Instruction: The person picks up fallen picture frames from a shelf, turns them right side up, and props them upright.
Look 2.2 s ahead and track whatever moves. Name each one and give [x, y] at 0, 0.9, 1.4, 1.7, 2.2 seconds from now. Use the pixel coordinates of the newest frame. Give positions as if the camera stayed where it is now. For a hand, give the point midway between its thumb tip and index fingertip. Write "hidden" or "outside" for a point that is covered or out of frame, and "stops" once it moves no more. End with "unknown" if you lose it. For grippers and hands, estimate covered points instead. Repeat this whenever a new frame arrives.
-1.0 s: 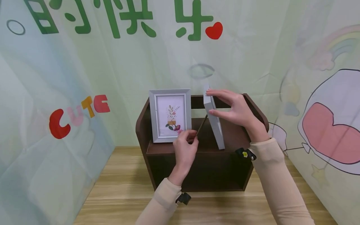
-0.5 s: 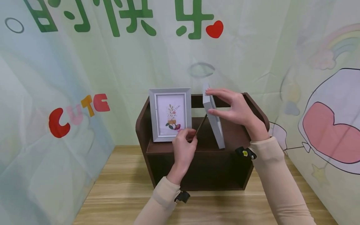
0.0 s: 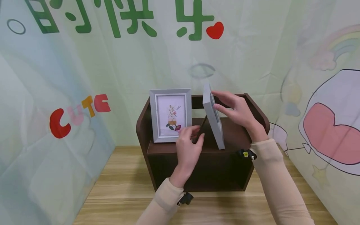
left hand: [195, 130] [209, 130] [204, 129] [200, 127] [196, 123]
right hand: [207, 100] [205, 103] [212, 104] [218, 105] [226, 109]

